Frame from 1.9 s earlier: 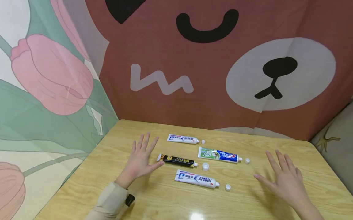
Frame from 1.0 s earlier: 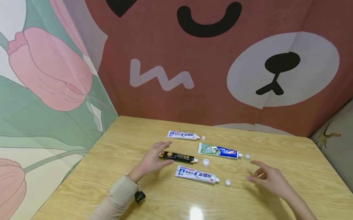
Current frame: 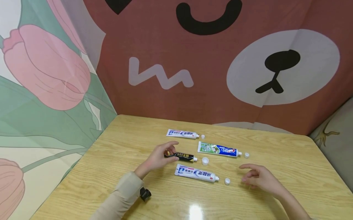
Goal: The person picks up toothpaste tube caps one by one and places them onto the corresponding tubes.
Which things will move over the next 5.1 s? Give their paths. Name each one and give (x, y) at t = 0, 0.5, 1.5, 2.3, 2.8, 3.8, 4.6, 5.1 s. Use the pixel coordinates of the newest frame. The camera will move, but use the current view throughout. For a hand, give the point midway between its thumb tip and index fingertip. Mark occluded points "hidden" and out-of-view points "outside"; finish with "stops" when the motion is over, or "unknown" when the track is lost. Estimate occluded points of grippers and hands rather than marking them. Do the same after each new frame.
left hand: (180, 151) (185, 156) (194, 162) (201, 169) (203, 171) (202, 175) stops
right hand: (243, 174) (239, 176) (232, 179) (229, 180) stops

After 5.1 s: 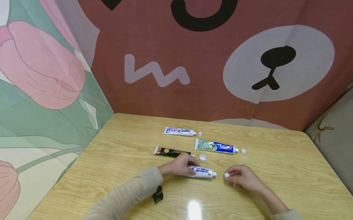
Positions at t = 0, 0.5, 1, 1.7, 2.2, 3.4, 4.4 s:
white toothpaste tube: (196, 172) (196, 166) (197, 162) stops
small white cap: (227, 175) (225, 170) (222, 164) (221, 164) stops
left hand: (199, 172) (200, 166) (201, 161) (202, 161) (202, 161) (204, 160) (204, 159)
right hand: (226, 177) (225, 172) (222, 167) (220, 166) (220, 167) (223, 164) (224, 165)

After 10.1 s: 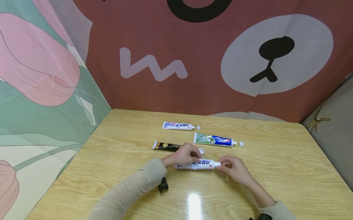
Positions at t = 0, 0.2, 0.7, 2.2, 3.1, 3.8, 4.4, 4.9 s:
black toothpaste tube: (173, 147) (173, 147) (173, 147) (173, 147) (173, 147) (173, 147) (180, 146) (179, 143)
left hand: (202, 162) (203, 163) (203, 163) (189, 151) (185, 147) (180, 141) (180, 146) (180, 148)
right hand: (219, 167) (219, 169) (219, 170) (217, 157) (211, 155) (205, 154) (202, 154) (201, 154)

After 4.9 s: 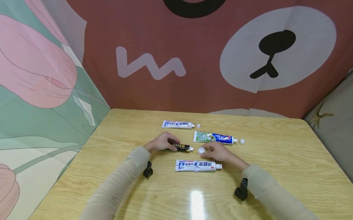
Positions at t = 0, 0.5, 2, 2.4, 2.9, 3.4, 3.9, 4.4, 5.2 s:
black toothpaste tube: (175, 147) (175, 145) (181, 146) stops
left hand: (180, 147) (180, 145) (188, 146) (188, 147) stops
right hand: (202, 153) (205, 152) (201, 150) (201, 151) (202, 149) (204, 145) (205, 149) stops

